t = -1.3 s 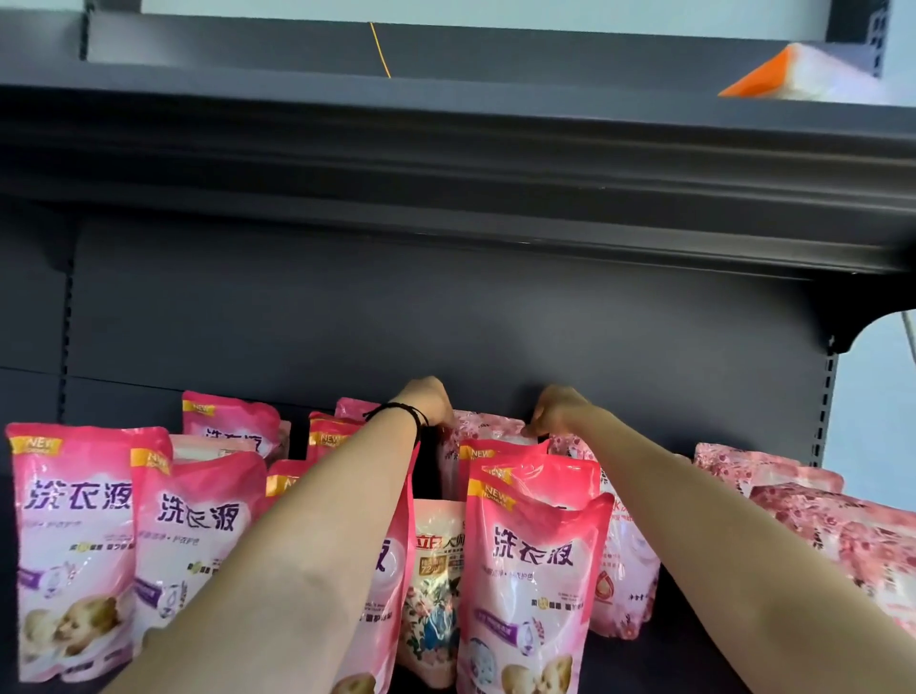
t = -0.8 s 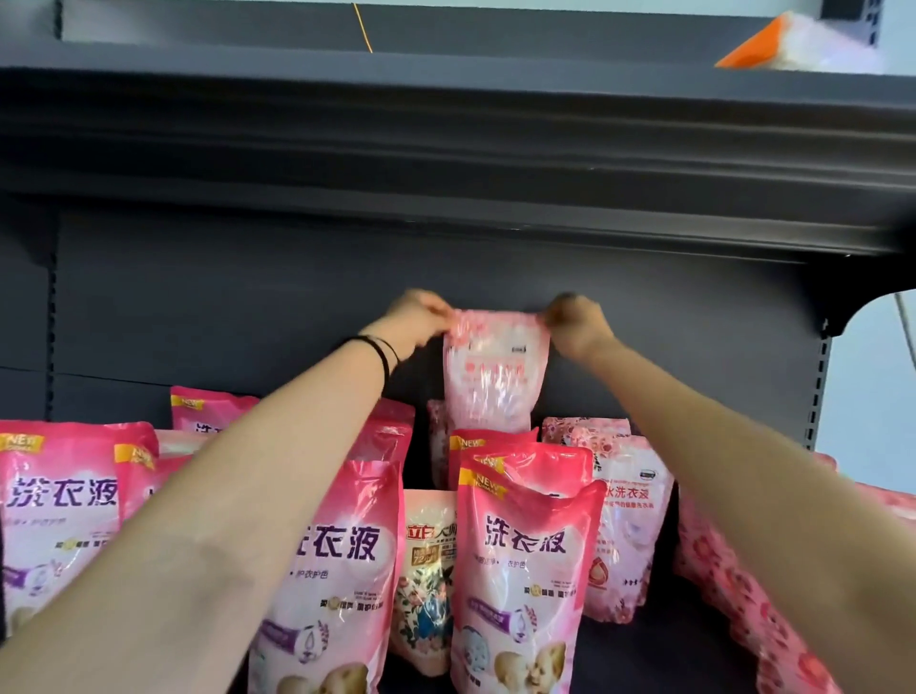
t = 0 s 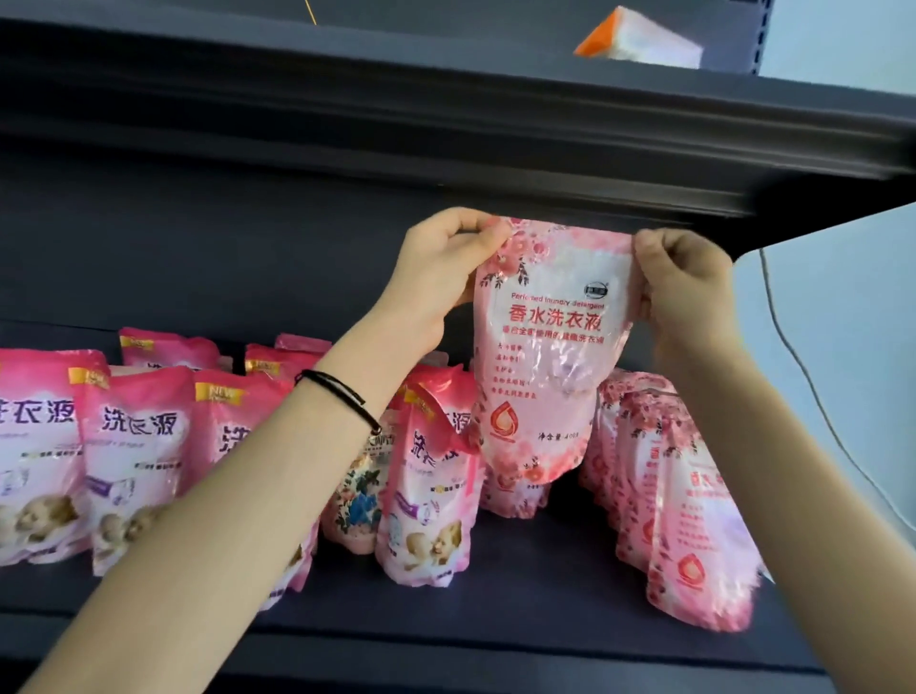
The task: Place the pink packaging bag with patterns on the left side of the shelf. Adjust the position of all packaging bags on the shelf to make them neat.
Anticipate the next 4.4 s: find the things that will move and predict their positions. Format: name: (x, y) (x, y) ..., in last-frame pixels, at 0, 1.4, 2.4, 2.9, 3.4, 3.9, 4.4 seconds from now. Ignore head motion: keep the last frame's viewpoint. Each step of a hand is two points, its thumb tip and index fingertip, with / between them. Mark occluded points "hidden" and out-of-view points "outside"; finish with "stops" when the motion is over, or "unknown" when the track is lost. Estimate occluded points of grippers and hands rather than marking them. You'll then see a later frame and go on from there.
pale pink floral detergent pouch: (548, 351) (571, 502) (531, 452) stops
left hand: (502, 232)/(508, 233) (561, 600)/(515, 502) (535, 541)/(507, 468) (532, 586)/(495, 562) (415, 344)/(394, 333) (401, 336)/(385, 332) (408, 333)/(396, 323)
right hand: (641, 233)/(632, 257) (572, 592)/(622, 509) (548, 512)/(564, 491) (549, 552)/(561, 532) (462, 348)/(479, 348) (435, 341)/(449, 342) (435, 367)/(444, 362)

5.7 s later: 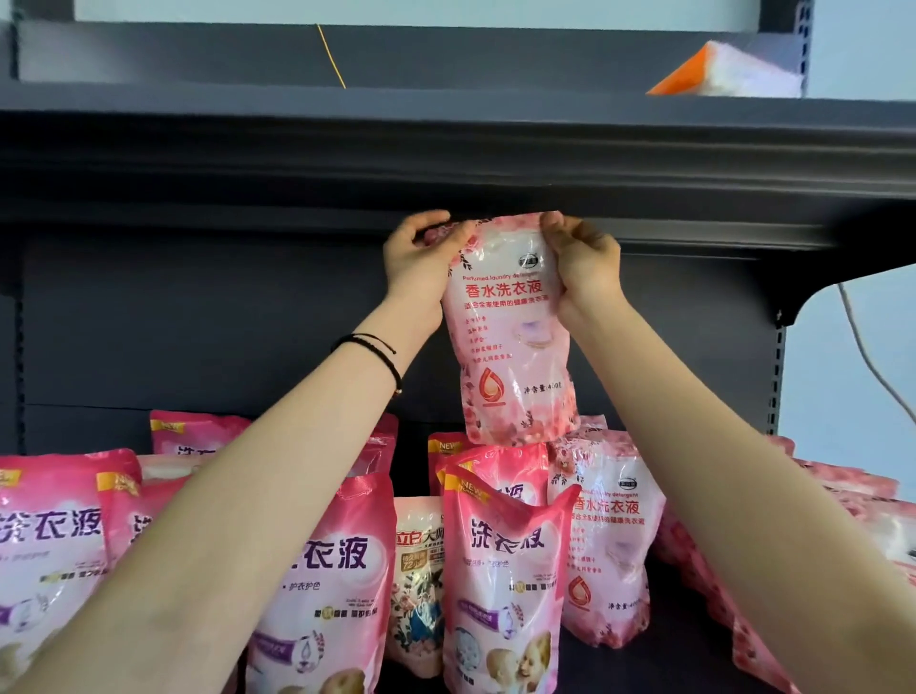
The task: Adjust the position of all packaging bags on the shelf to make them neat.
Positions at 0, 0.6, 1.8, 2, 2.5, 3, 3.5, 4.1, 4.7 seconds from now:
pale pink floral detergent pouch: (510, 331) (677, 470) (676, 608) (660, 588) (654, 579) stops
hot pink baby detergent pouch: (504, 584) (504, 584) (504, 584) (504, 584) (504, 584) (504, 584) (504, 584) (518, 562) (485, 535)
hot pink baby detergent pouch: (498, 468) (498, 468) (498, 468) (498, 468) (498, 468) (498, 468) (498, 468) (507, 459) (493, 443)
left hand: (472, 230)/(454, 217) (695, 415)/(650, 384) outside/(617, 614) (664, 691)/(600, 585) outside/(615, 602) outside/(521, 679) outside/(432, 633) (501, 659)/(467, 579) (454, 605)/(427, 538)
right hand: (544, 217)/(542, 229) (768, 287)/(757, 314) outside/(754, 607) outside/(727, 590) outside/(705, 602) outside/(646, 668) outside/(568, 641) (514, 633)/(553, 603) (490, 595)/(519, 572)

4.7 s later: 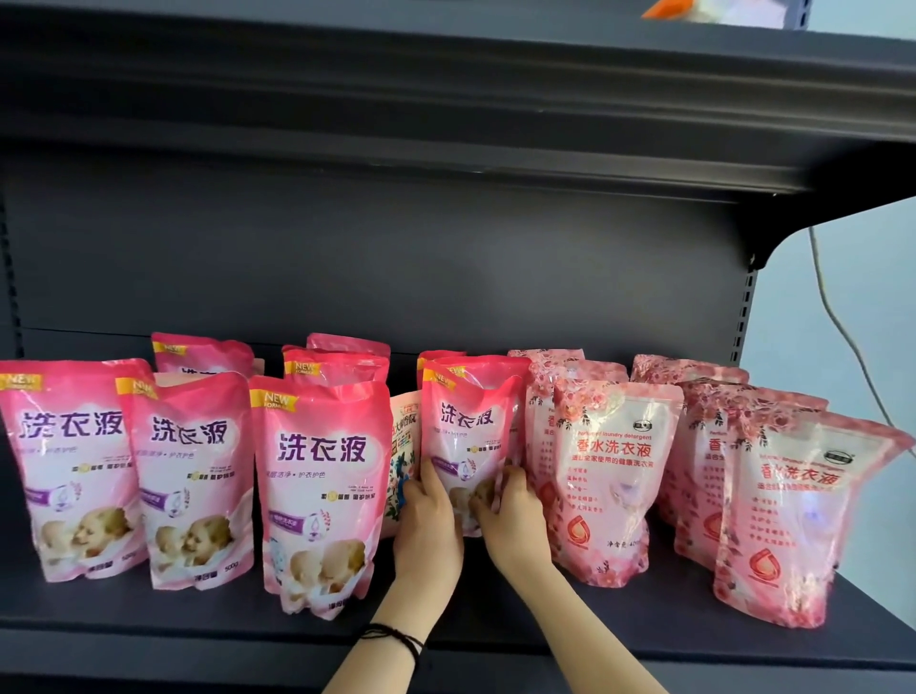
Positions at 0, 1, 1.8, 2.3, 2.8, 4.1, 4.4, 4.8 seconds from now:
hot pink baby detergent pouch: (469, 446) (416, 450) stops
hot pink baby detergent pouch: (322, 491) (322, 491) (323, 491) (454, 477) (479, 467) (471, 470) stops
small peach illustrated pouch: hidden hidden hidden (324, 487) (324, 487) (324, 487) (326, 483) (303, 340)
hot pink baby detergent pouch: (479, 366) (462, 371) hidden hidden hidden hidden hidden hidden
left hand: (441, 503)/(418, 448) (369, 593)/(348, 573) (303, 561)/(283, 504) (435, 529)/(411, 488) (463, 522)/(434, 477) (303, 424)/(317, 397) (307, 422)/(318, 410) (282, 252)/(282, 252)
right hand: (473, 495)/(498, 478) (391, 584)/(416, 540) (355, 529)/(354, 523) (490, 509)/(481, 518) (507, 502)/(502, 503) (319, 416)/(327, 396) (341, 429)/(356, 417) (325, 268)/(334, 269)

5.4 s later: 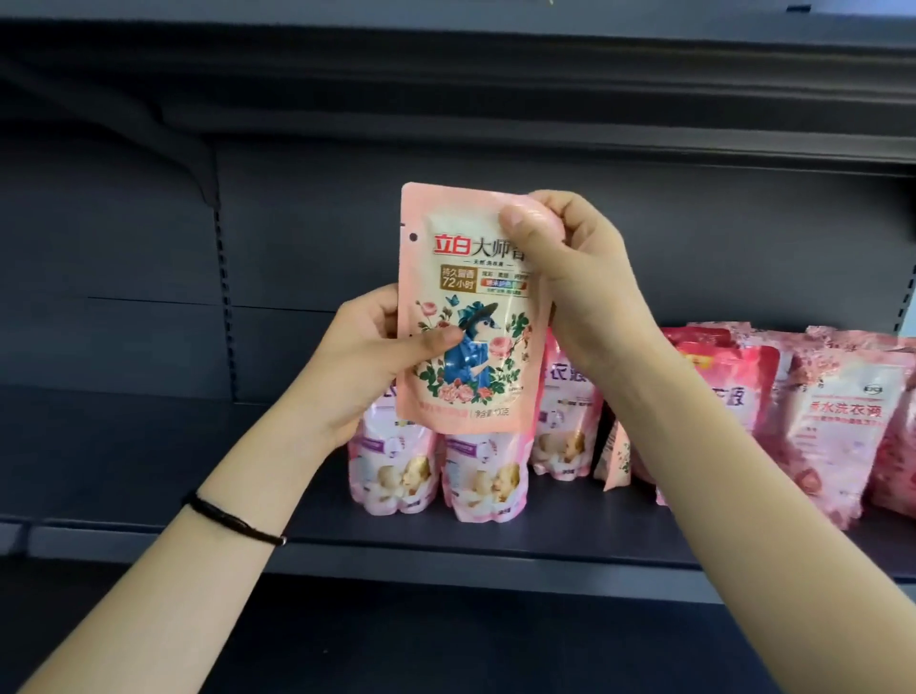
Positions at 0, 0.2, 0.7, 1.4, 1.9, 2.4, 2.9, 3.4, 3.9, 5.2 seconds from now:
small peach illustrated pouch: (477, 309) (338, 313) (268, 445) (292, 419) stops
small peach illustrated pouch: (615, 455) (615, 455) (615, 455) (615, 455) (615, 455) (615, 455) (620, 427) (614, 428) (588, 443) (471, 450)
left hand: (458, 336)/(458, 301) (325, 339)/(331, 304) (257, 457)/(260, 429) (286, 471)/(263, 437) (276, 501)/(270, 475) (531, 540)/(515, 499) (633, 438)/(601, 415) (612, 405)/(612, 409) (602, 441)/(586, 431) (454, 479)/(446, 451)
right hand: (500, 214)/(514, 207) (377, 312)/(402, 292) (300, 464)/(299, 469) (318, 467)/(322, 466) (311, 492)/(350, 474) (542, 527)/(561, 500) (644, 471)/(647, 456) (634, 434)/(638, 423) (633, 451)/(637, 435) (507, 458)/(484, 461)

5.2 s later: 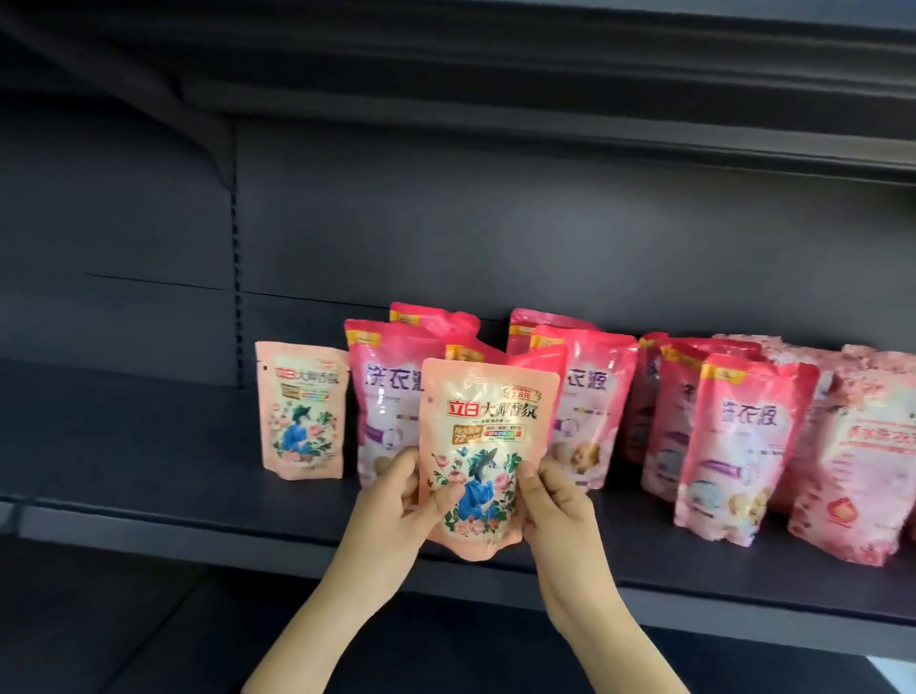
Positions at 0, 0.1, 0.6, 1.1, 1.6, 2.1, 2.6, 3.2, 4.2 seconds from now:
small peach illustrated pouch: (484, 456) (424, 452) (280, 432) (293, 414) (292, 411) (292, 411) (292, 411) (292, 411) hidden
hot pink baby detergent pouch: hidden hidden hidden hidden hidden hidden hidden (729, 344) (703, 333)
left hand: (465, 486)/(458, 455) (399, 482)/(397, 451) (262, 477)/(251, 433) (279, 464)/(271, 423) (256, 468)/(260, 435) (461, 542)/(462, 494) (744, 480)/(727, 450) (676, 303)/(662, 302) (641, 332)/(640, 331)
right hand: (522, 467)/(497, 469) (461, 464)/(438, 463) (307, 456)/(300, 458) (315, 457)/(326, 448) (307, 475)/(330, 460) (486, 538)/(487, 504) (779, 497)/(755, 472) (749, 284)/(751, 290) (693, 325)/(682, 317)

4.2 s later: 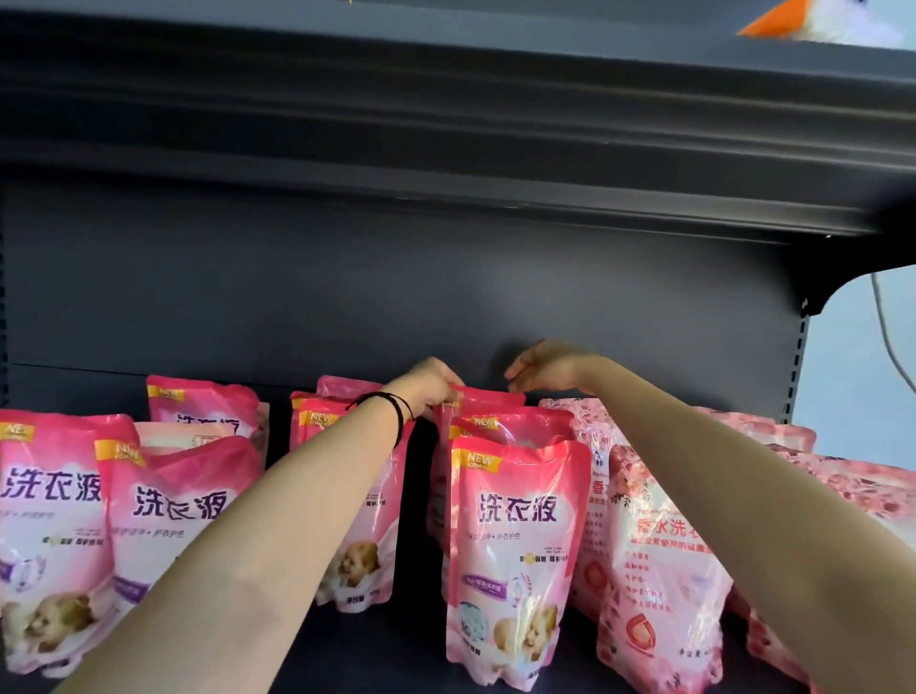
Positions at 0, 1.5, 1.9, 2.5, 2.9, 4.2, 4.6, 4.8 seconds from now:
hot pink baby detergent pouch: (508, 431) (509, 430) (493, 428) (451, 460) (415, 525) stops
hot pink baby detergent pouch: (514, 560) (514, 560) (514, 560) (514, 560) (514, 560) (504, 554) (487, 557) (484, 558)
hot pink baby detergent pouch: (481, 405) (467, 419) stops
left hand: (459, 399)/(464, 397) (499, 419)/(494, 409) (465, 408)/(465, 400) (440, 408)/(444, 398) (500, 434)/(498, 429) (494, 464)/(459, 455) (478, 462)/(444, 453) (476, 463)/(442, 453)
right hand: (511, 389)/(505, 380) (541, 417)/(544, 414) (526, 410)/(524, 402) (506, 412)/(504, 408) (506, 399)/(517, 402) (526, 446)/(533, 447) (507, 441)/(519, 446) (506, 442)/(516, 444)

